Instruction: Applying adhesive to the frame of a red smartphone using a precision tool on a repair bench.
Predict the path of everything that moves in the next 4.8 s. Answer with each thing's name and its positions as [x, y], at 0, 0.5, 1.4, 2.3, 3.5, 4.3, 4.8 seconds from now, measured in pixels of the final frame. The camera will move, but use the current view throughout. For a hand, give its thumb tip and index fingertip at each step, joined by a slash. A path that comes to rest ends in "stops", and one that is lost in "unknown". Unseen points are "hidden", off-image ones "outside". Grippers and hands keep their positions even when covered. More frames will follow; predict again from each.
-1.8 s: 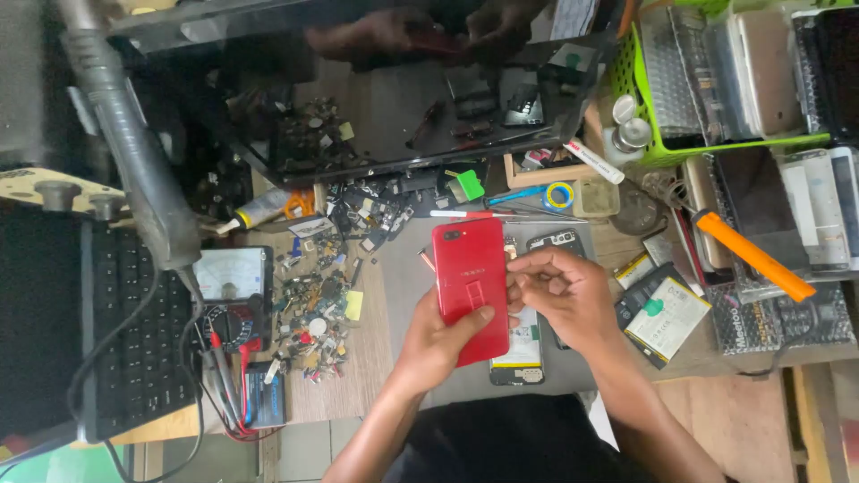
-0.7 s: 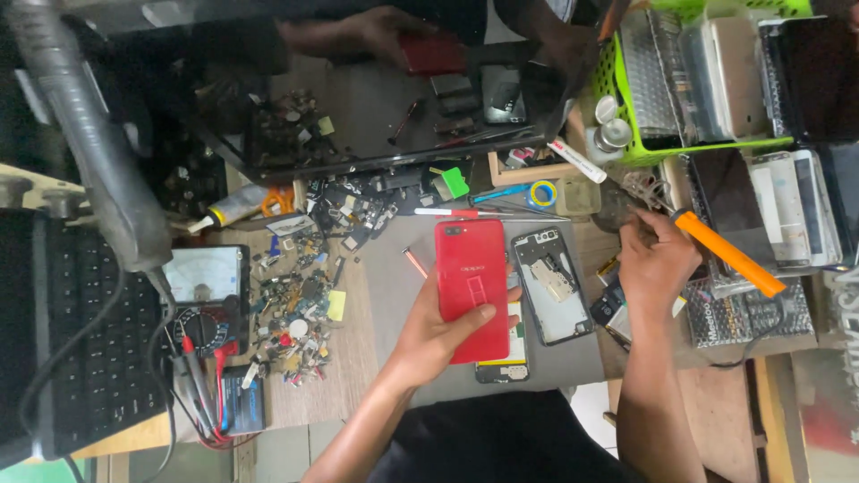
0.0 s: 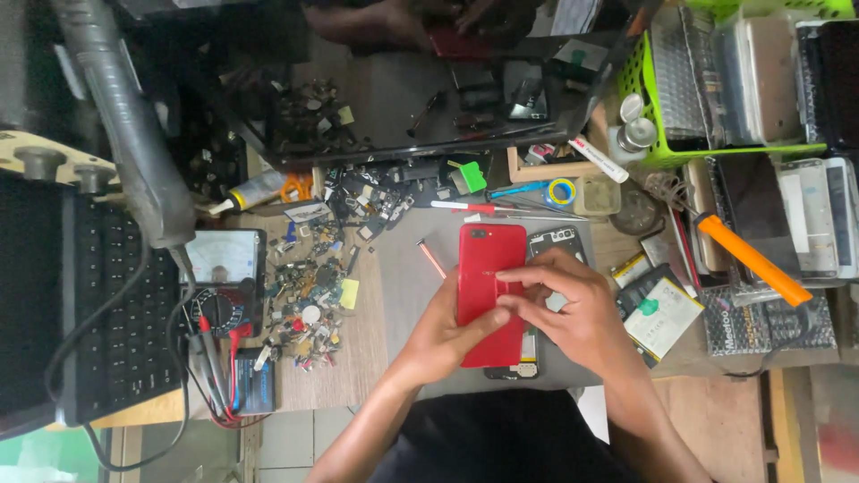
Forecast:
small red SIM tray: [501, 288] [534, 283] hidden hidden hidden hidden hidden
left hand: [510, 308]/[506, 263] [485, 308]/[513, 275] [467, 311]/[489, 270] [467, 310]/[492, 269] [471, 315]/[484, 256] [476, 294]/[483, 258] [466, 297]/[478, 251]
right hand: [505, 296]/[497, 271] [537, 302]/[536, 280] [535, 305]/[531, 288] [537, 303]/[533, 286] [530, 287]/[526, 274] [523, 295]/[519, 281] [524, 281]/[517, 264]

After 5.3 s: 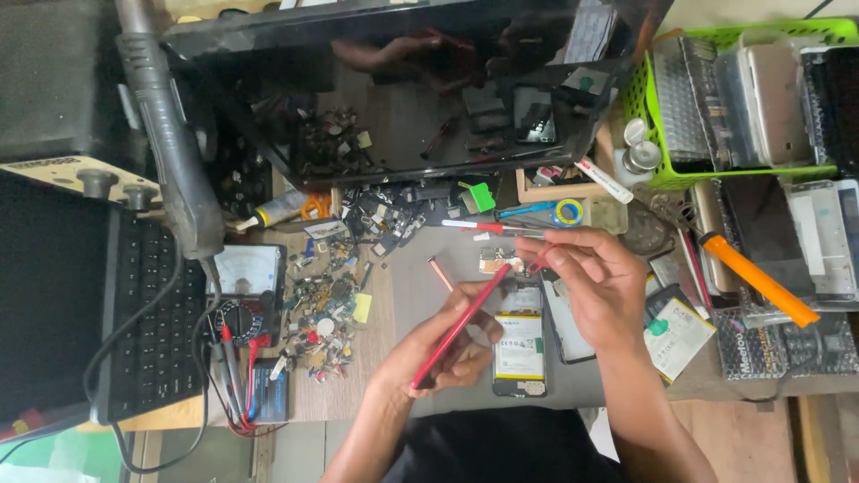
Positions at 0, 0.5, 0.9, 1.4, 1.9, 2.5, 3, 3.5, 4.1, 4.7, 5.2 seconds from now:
red smartphone: [462, 326] [469, 335] [472, 342] [476, 346] [476, 345] [456, 278] [441, 280] [439, 281] [439, 279] [437, 280] [439, 269]
small red SIM tray: [537, 266] [518, 265] [507, 283] [504, 289] [507, 290] [513, 259] [500, 277] [498, 279] [497, 285] [489, 288] hidden
left hand: [468, 298]/[498, 296] [470, 308]/[497, 359] [471, 309]/[504, 319] [472, 315]/[506, 342] [469, 303]/[509, 343] [469, 310]/[458, 265] [474, 295]/[453, 262] [474, 298]/[456, 272] [471, 299]/[454, 272] [469, 296]/[451, 266] [445, 270]/[447, 249]
right hand: [550, 254]/[548, 238] [525, 265]/[518, 242] [512, 285]/[509, 269] [518, 292]/[505, 289] [515, 295]/[506, 282] [515, 274]/[525, 250] [502, 288]/[513, 270] [503, 293]/[515, 277] [502, 294]/[510, 279] [490, 299]/[497, 284] [489, 294]/[488, 262]

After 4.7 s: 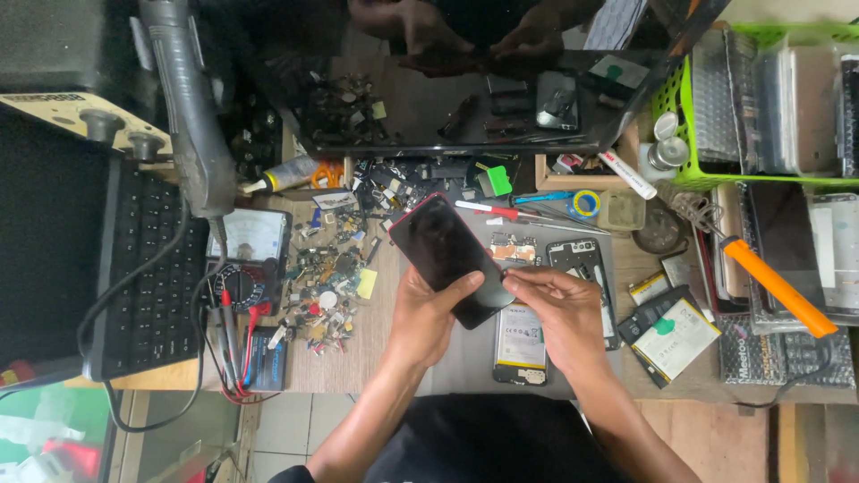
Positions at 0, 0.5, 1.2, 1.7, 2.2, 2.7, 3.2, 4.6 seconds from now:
red smartphone: [451, 262] [454, 250] [505, 309] [480, 290] [480, 295] [479, 298] [483, 301] [472, 302]
left hand: [483, 281]/[466, 248] [462, 252]/[463, 230] [500, 326]/[491, 293] [476, 282]/[492, 259] [479, 285]/[504, 258] [481, 272]/[535, 274] [463, 270]/[507, 330] [461, 278]/[493, 327]
right hand: [504, 285]/[512, 271] [504, 280]/[506, 248] [514, 233]/[504, 232] [493, 305]/[500, 272] [488, 309]/[501, 284] [471, 314]/[477, 309] [488, 303]/[519, 278] [482, 302]/[505, 289]

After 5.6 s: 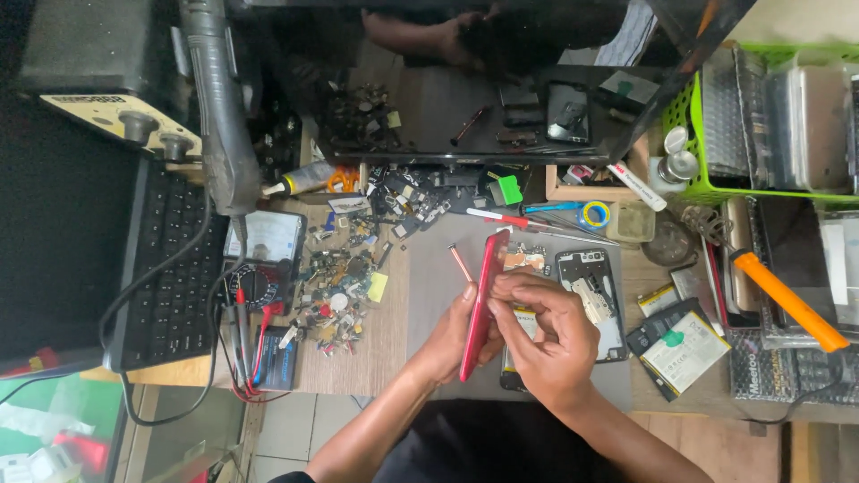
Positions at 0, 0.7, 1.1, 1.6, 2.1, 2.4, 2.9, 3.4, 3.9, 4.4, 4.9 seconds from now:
left hand: [472, 283]/[510, 326] [464, 288]/[496, 343] [470, 295]/[510, 243] [477, 300]/[528, 268] [475, 295]/[518, 263] [480, 302]/[507, 264] [459, 280]/[504, 304] [470, 292]/[506, 263] [464, 282]/[496, 298] [466, 284]/[487, 310] [468, 283]/[485, 285]
right hand: [494, 306]/[516, 295] [493, 309]/[508, 298] [491, 323]/[523, 306] [500, 323]/[522, 307] [493, 319]/[514, 302] [502, 318]/[521, 302] [486, 307]/[505, 282] [494, 306]/[511, 282] [485, 303]/[499, 279] stops

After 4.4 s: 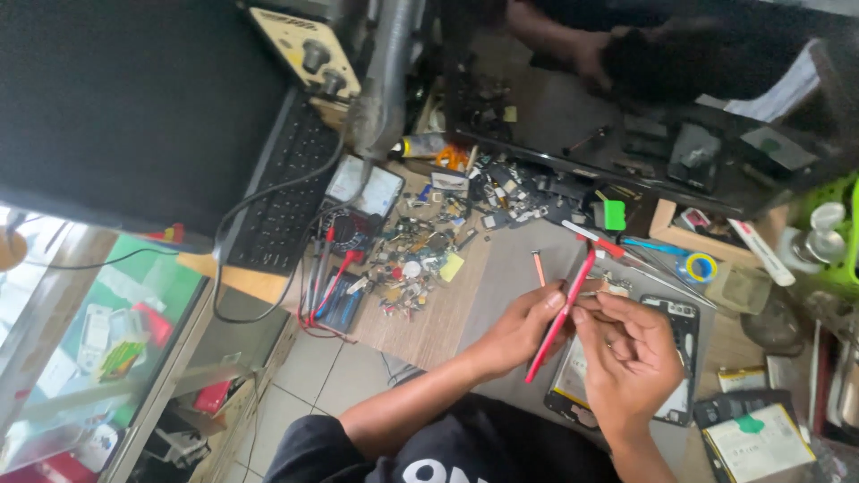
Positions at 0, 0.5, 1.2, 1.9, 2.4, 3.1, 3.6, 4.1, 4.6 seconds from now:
red smartphone: [562, 311] [564, 305] [550, 305] [543, 301] [553, 308] [551, 311] [569, 317] [567, 315] [575, 317]
left hand: [565, 292]/[572, 324] [563, 292]/[571, 300] [550, 283]/[583, 281] [533, 274]/[566, 323] [549, 286]/[585, 322] [557, 285]/[604, 279] [569, 292]/[629, 306] [569, 290]/[625, 303] [578, 290]/[630, 305]
right hand: [577, 317]/[603, 299] [580, 320]/[599, 299] [568, 325]/[579, 305] [569, 311]/[572, 304] [565, 319]/[598, 313] [564, 323]/[588, 318] [581, 335]/[623, 328] [579, 328]/[607, 320] [587, 333]/[636, 322]

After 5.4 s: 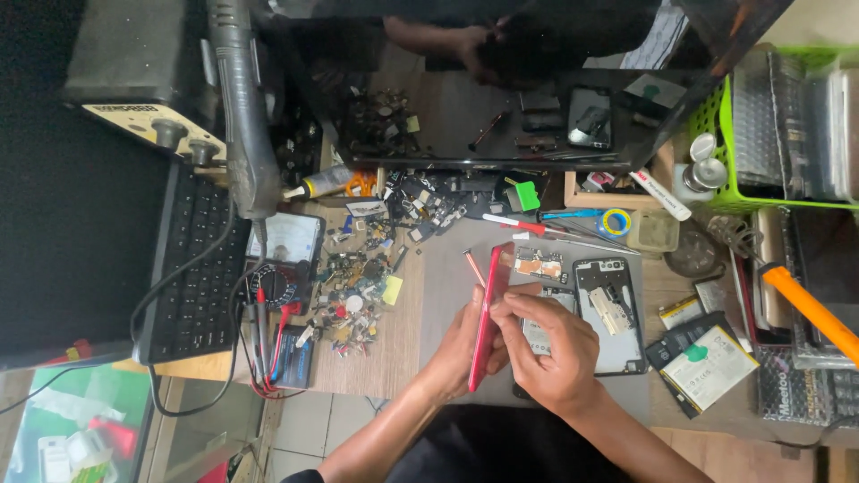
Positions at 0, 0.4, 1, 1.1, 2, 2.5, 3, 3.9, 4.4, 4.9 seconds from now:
red smartphone: [489, 315] [487, 313] [497, 320] [494, 319] [483, 304] [505, 321] [505, 326] [488, 303] stops
left hand: [478, 287]/[509, 337] [469, 284]/[534, 294] [486, 289]/[502, 346] [483, 287]/[517, 256] [472, 270]/[519, 280] [505, 294]/[514, 314] [518, 308]/[520, 304] [508, 309]/[478, 270] [520, 315]/[469, 269] [506, 301]/[478, 275]
right hand: [501, 317]/[510, 301] [493, 322]/[517, 309] [508, 310]/[536, 298] [507, 307]/[522, 299] [480, 358]/[480, 349] [518, 318]/[526, 265] [519, 324]/[516, 292] [518, 323]/[529, 292] [522, 319]/[528, 283] [524, 318]/[541, 281]

